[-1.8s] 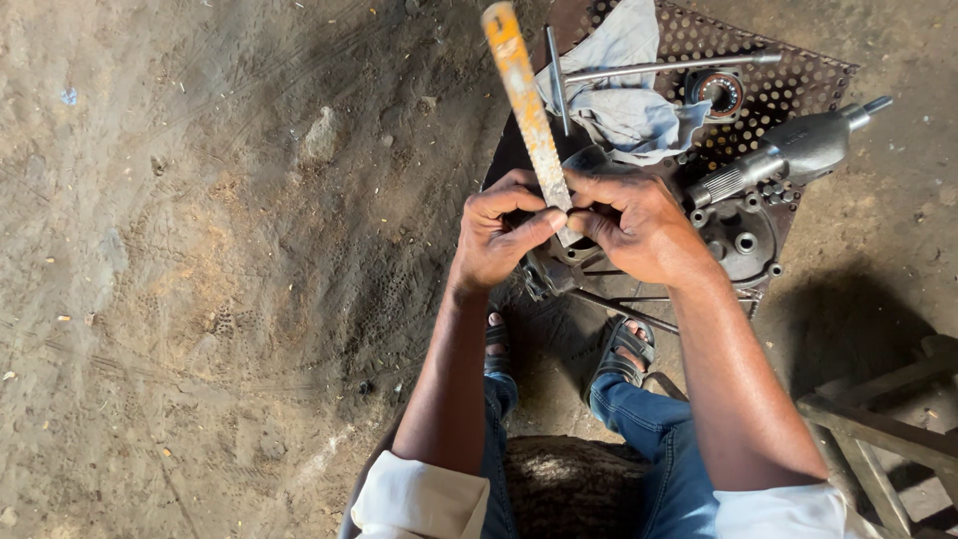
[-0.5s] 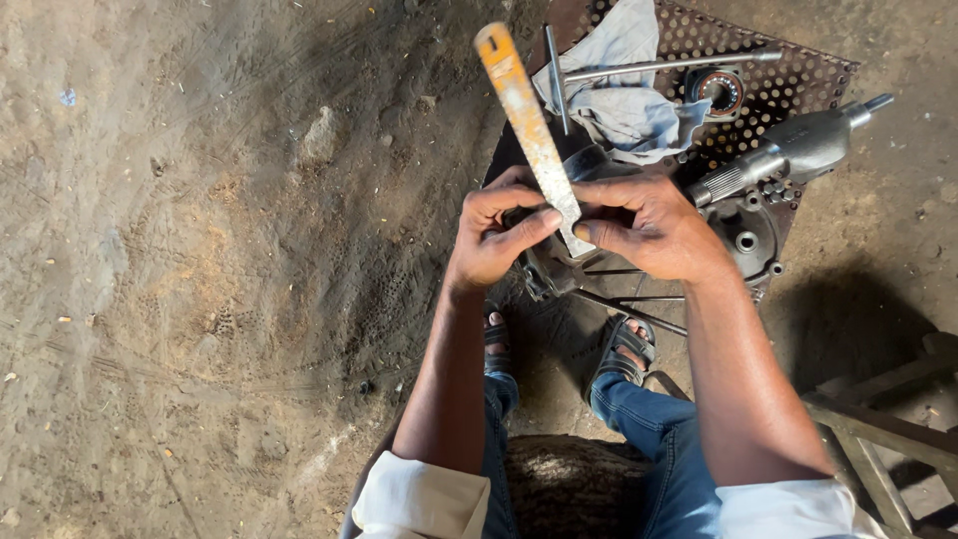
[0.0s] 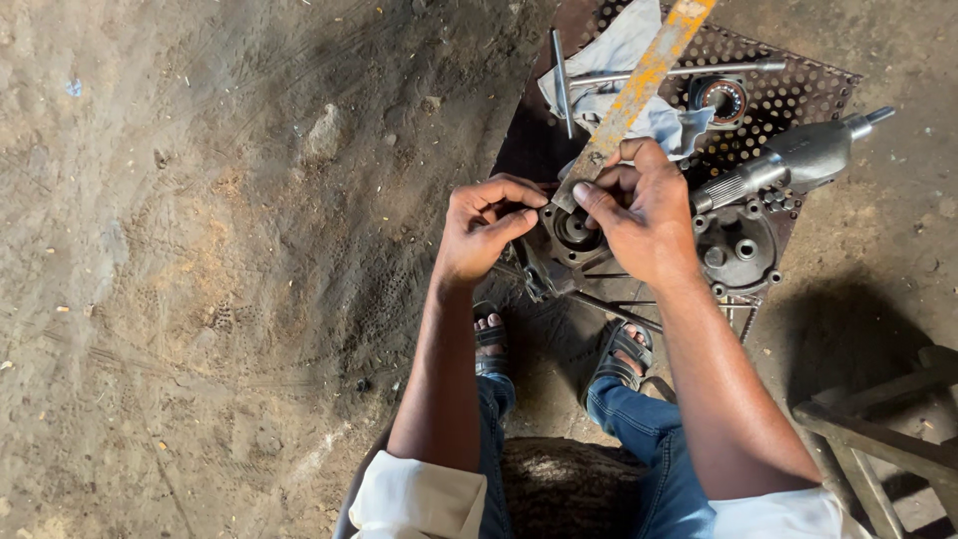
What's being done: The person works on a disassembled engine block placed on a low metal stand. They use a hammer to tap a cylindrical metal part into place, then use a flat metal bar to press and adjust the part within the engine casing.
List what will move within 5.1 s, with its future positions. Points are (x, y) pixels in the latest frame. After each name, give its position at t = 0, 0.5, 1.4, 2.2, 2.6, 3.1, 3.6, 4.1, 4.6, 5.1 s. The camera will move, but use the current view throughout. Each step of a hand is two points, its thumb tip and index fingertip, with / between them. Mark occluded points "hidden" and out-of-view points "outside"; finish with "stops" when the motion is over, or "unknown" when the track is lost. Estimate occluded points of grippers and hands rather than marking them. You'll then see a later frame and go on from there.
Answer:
flat metal blade with worn yellow paint: (638, 90) (633, 87) (649, 94) (650, 92) (653, 91) (691, 105) (697, 129) (648, 119) stops
left hand: (534, 213)/(540, 201) (537, 220)/(541, 204) (541, 219)/(552, 194) (541, 220)/(552, 193) (542, 214)/(550, 190) (546, 181)/(548, 189) (562, 201)/(560, 187) (555, 197)/(553, 196) (557, 193)/(557, 194) (556, 201)/(558, 196)
right hand: (579, 192)/(599, 166) (579, 192)/(597, 167) (581, 196)/(596, 182) (583, 193)/(592, 176) (593, 189)/(602, 174) (598, 179)/(611, 165) (603, 170)/(607, 153) (586, 189)/(630, 134) (594, 175)/(635, 132) (592, 181)/(631, 137)

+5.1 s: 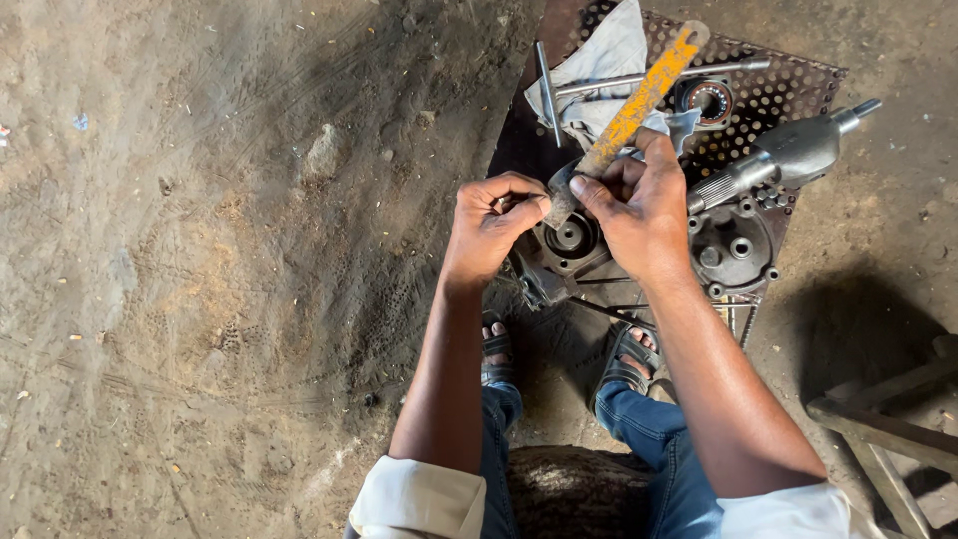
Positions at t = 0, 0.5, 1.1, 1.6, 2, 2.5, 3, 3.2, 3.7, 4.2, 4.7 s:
flat metal blade with worn yellow paint: (629, 123) (616, 178) (655, 109) (635, 110) (632, 109) (612, 112) (609, 114) (611, 112) (604, 114) (579, 117) (565, 123)
left hand: (545, 206)/(547, 201) (534, 215)/(536, 214) (548, 190)/(550, 190) (546, 199)/(545, 199) (544, 198)/(543, 200) (536, 203)/(533, 203) (533, 204)/(532, 202) (535, 202)/(535, 200) (536, 205)/(537, 203) (535, 223)/(528, 210) (539, 233)/(527, 213)
right hand: (579, 185)/(615, 140) (640, 170)/(643, 117) (574, 176)/(589, 169) (569, 183)/(589, 175) (567, 181)/(593, 179) (555, 188)/(575, 178) (552, 186)/(578, 178) (557, 181)/(580, 174) (555, 185)/(577, 171) (544, 202)/(559, 181) (544, 209)/(560, 182)

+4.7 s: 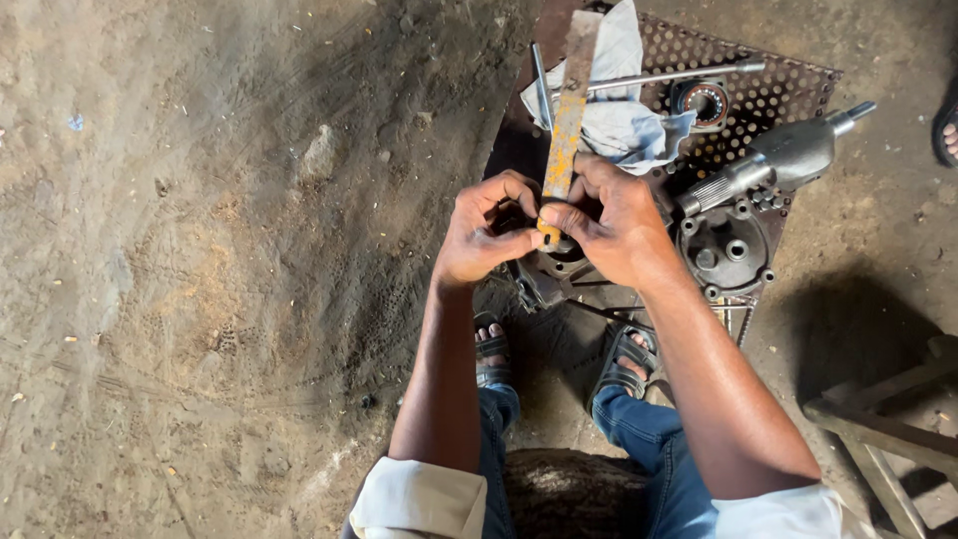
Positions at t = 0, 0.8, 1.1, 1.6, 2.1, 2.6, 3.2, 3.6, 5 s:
flat metal blade with worn yellow paint: (567, 129) (565, 122) (559, 125) (560, 141) (762, 124) (736, 246) (689, 340) (673, 340) (651, 349)
left hand: (540, 238)/(528, 217) (537, 231)/(528, 213) (538, 234)/(528, 214) (535, 235)/(528, 218) (558, 251)/(551, 214) (531, 224)/(532, 206) (539, 237)/(536, 215) (538, 237)/(536, 220) (531, 229)/(534, 226)
right hand: (545, 214)/(562, 187) (543, 212)/(562, 175) (544, 219)/(556, 166) (549, 224)/(559, 175) (648, 189)/(671, 175) (594, 261)/(600, 245) (584, 298)/(590, 282) (581, 296)/(576, 277) (569, 287)/(562, 270)

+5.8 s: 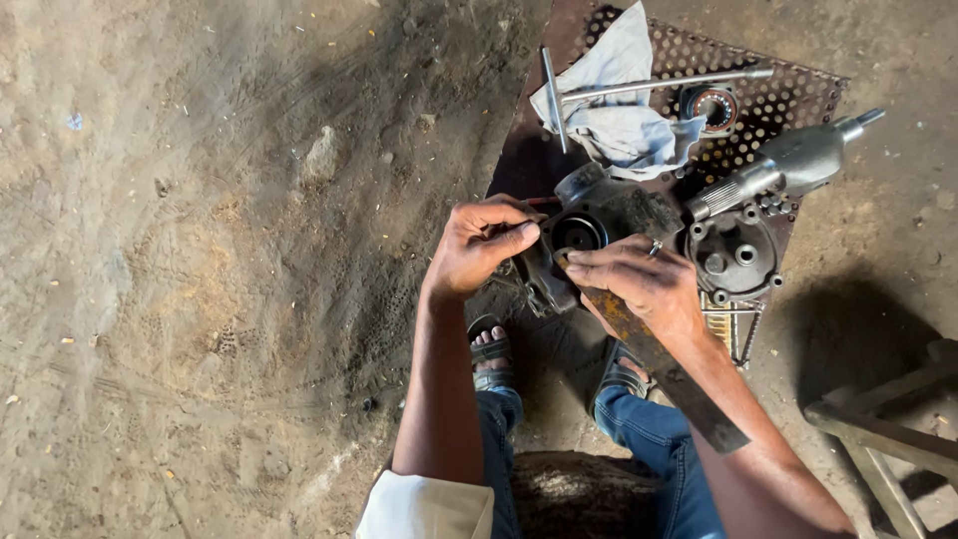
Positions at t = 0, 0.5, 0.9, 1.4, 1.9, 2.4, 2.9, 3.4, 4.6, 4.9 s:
flat metal blade with worn yellow paint: (651, 350) (639, 342) (642, 342) (629, 336) (608, 328) (746, 168) (688, 125) (681, 132) (701, 152) (698, 159)
left hand: (535, 233)/(538, 230) (537, 232)/(538, 230) (537, 233)/(537, 233) (535, 230)/(539, 230) (540, 237)/(540, 238) (552, 215)/(538, 231) (543, 199)/(555, 204) (542, 196)/(557, 202) (550, 201)/(561, 201) (548, 202)/(558, 204)
right hand: (580, 286)/(574, 272) (575, 287)/(566, 269) (573, 283)/(565, 266) (569, 272)/(560, 256) (575, 254)/(567, 238) (625, 202)/(635, 193) (602, 196)/(605, 191) (593, 196)/(598, 206) (604, 201)/(611, 206) (599, 209)/(603, 216)

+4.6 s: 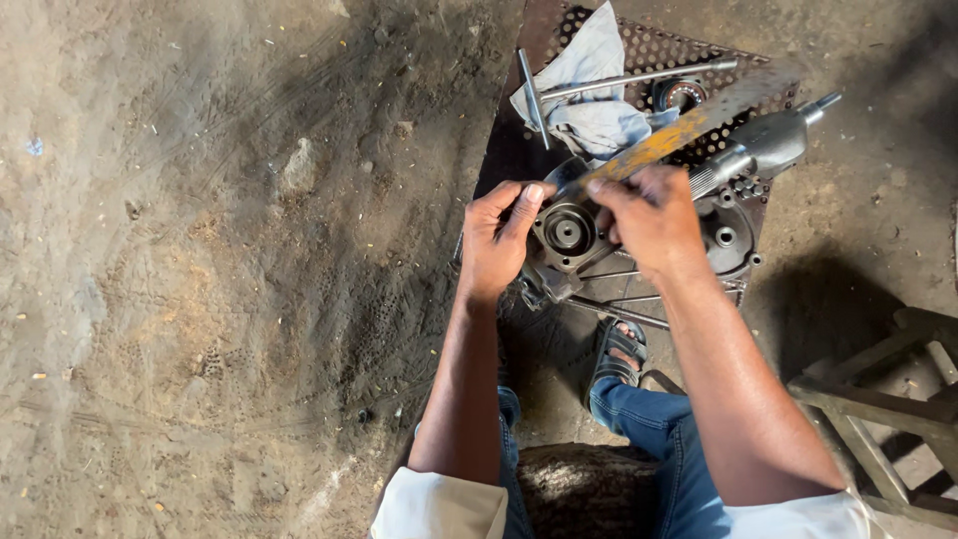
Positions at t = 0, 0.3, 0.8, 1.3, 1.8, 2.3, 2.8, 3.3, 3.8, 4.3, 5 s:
flat metal blade with worn yellow paint: (683, 130) (680, 138) (666, 135) (657, 137) (651, 134) (669, 129) (670, 128) (672, 120) (703, 125) (685, 129) (684, 125)
left hand: (541, 188)/(551, 188) (539, 189)/(548, 191) (536, 190)/(546, 193) (537, 191)/(546, 194) (534, 189)/(544, 196) (534, 189)/(544, 195) (536, 189)/(545, 194) (534, 190)/(544, 194) (564, 199)/(558, 179) (533, 207)/(540, 199) (525, 211)/(535, 206)
right hand: (592, 185)/(599, 190) (588, 193)/(592, 200) (583, 193)/(588, 201) (580, 194)/(585, 202) (571, 197)/(575, 208) (576, 194)/(580, 204) (581, 188)/(585, 200) (578, 190)/(575, 198) (613, 160)/(621, 139) (601, 173)/(622, 168) (591, 176)/(615, 164)

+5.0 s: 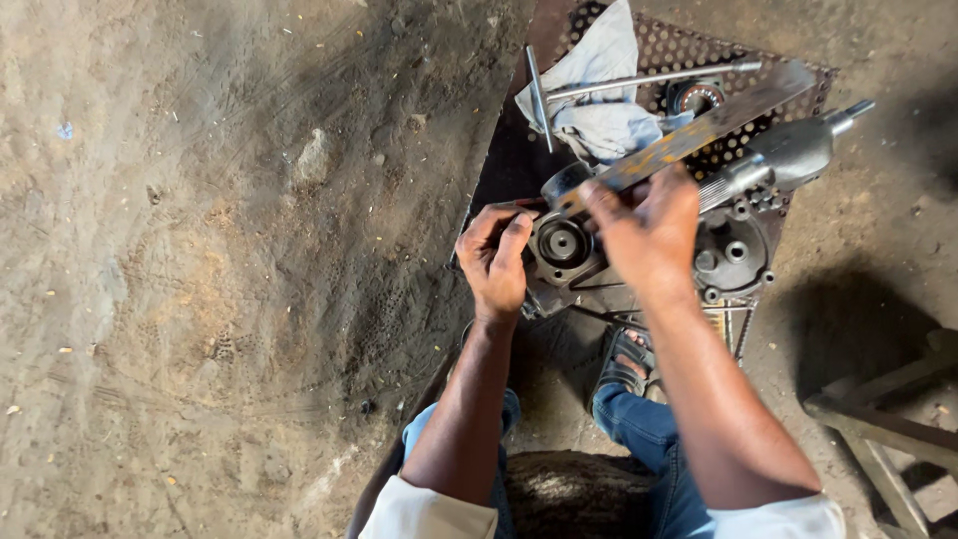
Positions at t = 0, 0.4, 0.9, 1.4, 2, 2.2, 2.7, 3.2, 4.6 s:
flat metal blade with worn yellow paint: (686, 139) (669, 154) (664, 152) (674, 154) (684, 147) (660, 144) (650, 152) (686, 130) (655, 142)
right hand: (587, 188)/(613, 176) (584, 186)/(612, 174) (579, 192)/(600, 180) (584, 190)/(607, 180) (587, 185)/(609, 175) (583, 187)/(602, 185) (575, 192)/(598, 180) (582, 179)/(601, 169) (571, 193)/(592, 183)

